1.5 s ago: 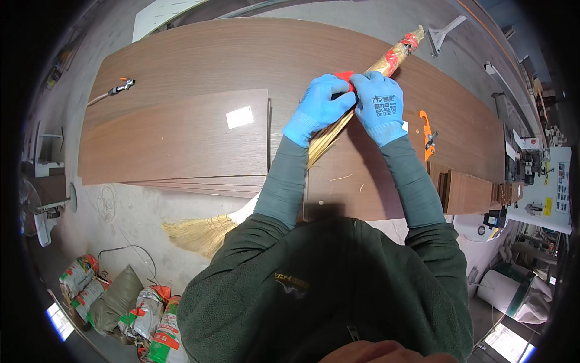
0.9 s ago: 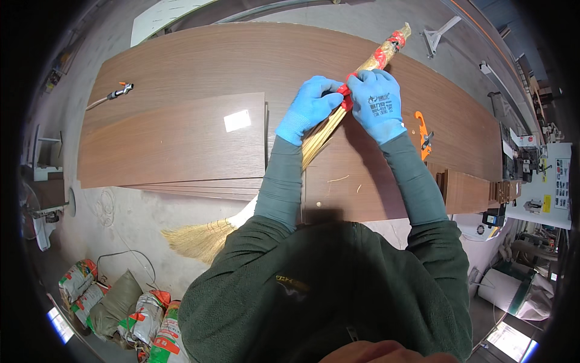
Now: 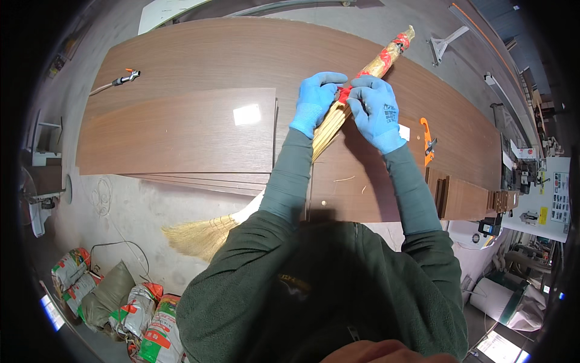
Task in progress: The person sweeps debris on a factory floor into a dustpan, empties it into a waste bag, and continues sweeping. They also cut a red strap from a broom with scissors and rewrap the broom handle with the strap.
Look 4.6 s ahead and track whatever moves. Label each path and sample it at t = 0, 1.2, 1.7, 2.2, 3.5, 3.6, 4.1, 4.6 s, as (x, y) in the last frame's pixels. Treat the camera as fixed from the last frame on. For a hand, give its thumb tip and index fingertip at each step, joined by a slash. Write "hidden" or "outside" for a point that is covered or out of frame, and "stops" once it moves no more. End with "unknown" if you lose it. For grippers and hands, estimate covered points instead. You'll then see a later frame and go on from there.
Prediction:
straw broom: (322, 139) (312, 132) (311, 132) (312, 135) (349, 265) (372, 282) (404, 315) (403, 313)
red strap: (344, 93) (335, 90) (337, 83) (342, 83) (398, 238) (406, 265) (417, 321) (400, 336)
left hand: (332, 86)/(342, 80) (280, 60)/(293, 65) (284, 61)/(285, 75) (270, 66)/(281, 78) (397, 251)/(400, 223) (409, 282)/(416, 252) (399, 321)/(401, 310) (397, 321)/(401, 320)
right hand: (352, 100)/(352, 95) (349, 102)/(349, 97) (356, 73)/(349, 76) (366, 78)/(359, 80) (410, 223)/(413, 219) (418, 254)/(420, 251) (417, 326)/(421, 322) (395, 339)/(392, 339)

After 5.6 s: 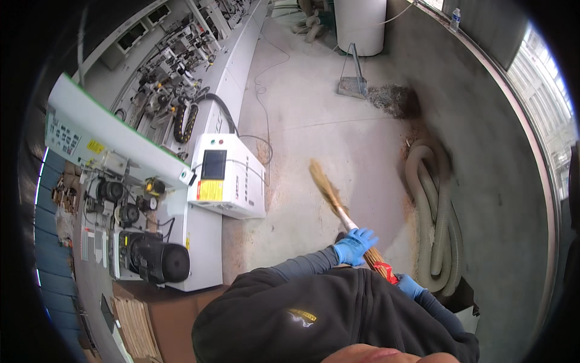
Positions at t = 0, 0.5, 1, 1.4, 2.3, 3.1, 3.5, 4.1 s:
straw broom: (364, 245) (414, 145) (416, 96) (415, 82) (402, 80) (397, 91) (394, 85) (407, 72)
red strap: (385, 271) (415, 163) (416, 104) (413, 87) (401, 82) (393, 93) (392, 87) (408, 74)
long-handled gray dustpan: (353, 84) (353, 84) (353, 84) (353, 84) (353, 85) (362, 96) (374, 98) (373, 99)
left hand: (364, 260)/(377, 237) (372, 119)/(366, 108) (350, 73)/(340, 69) (353, 53)/(343, 48) (352, 54)/(349, 55) (368, 63)/(366, 66) (384, 65)/(382, 67) (380, 64)/(377, 66)
right hand: (385, 289)/(385, 283) (414, 165)/(415, 165) (416, 107)/(416, 107) (414, 87)/(413, 88) (401, 80)/(402, 84) (393, 91)/(396, 96) (393, 86)/(394, 90) (411, 73)/(414, 76)

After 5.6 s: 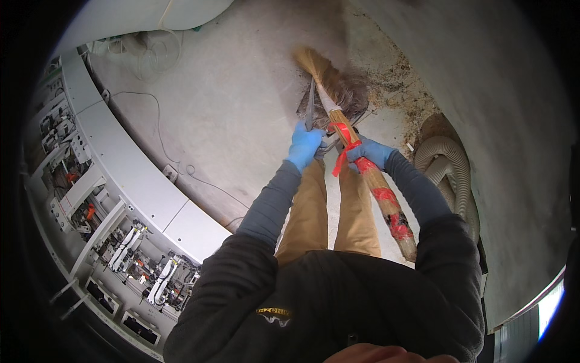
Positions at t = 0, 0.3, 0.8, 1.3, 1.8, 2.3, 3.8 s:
straw broom: (341, 124) (348, 122) (420, 117) (337, 139) (358, 167) (408, 216) (375, 121)
red strap: (347, 147) (358, 154) (417, 142) (334, 166) (363, 204) (392, 238) (373, 150)
long-handled gray dustpan: (328, 109) (329, 109) (329, 106) (316, 109) (317, 115) (328, 126) (303, 139)
left hand: (323, 131)/(314, 125) (318, 132)/(312, 125) (305, 128)/(304, 120) (306, 128)/(299, 120) (291, 144)/(290, 131) (270, 166)/(271, 144) (266, 188)/(262, 168)
right hand: (351, 157)/(349, 146) (358, 166)/(354, 150) (415, 154)/(422, 135) (335, 176)/(340, 156) (358, 217)/(361, 194) (387, 244)/(396, 231) (385, 146)/(387, 131)

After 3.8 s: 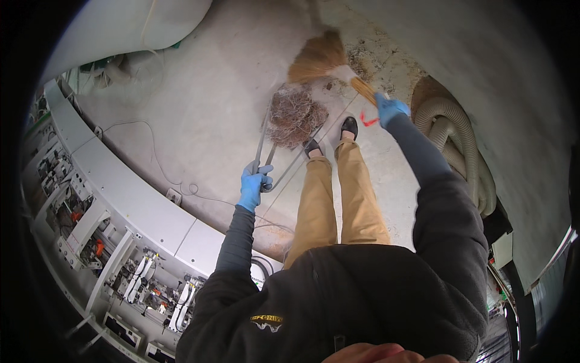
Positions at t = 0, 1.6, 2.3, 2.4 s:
straw broom: (364, 89) (400, 125) (313, 158) (313, 159)
red strap: (370, 119) (387, 144) (321, 184) (321, 185)
left hand: (265, 179)/(259, 160) (260, 150)/(261, 140) stops
right hand: (381, 111)/(379, 97) (384, 154)/(396, 143) (320, 197)/(321, 184) (320, 196)/(320, 187)

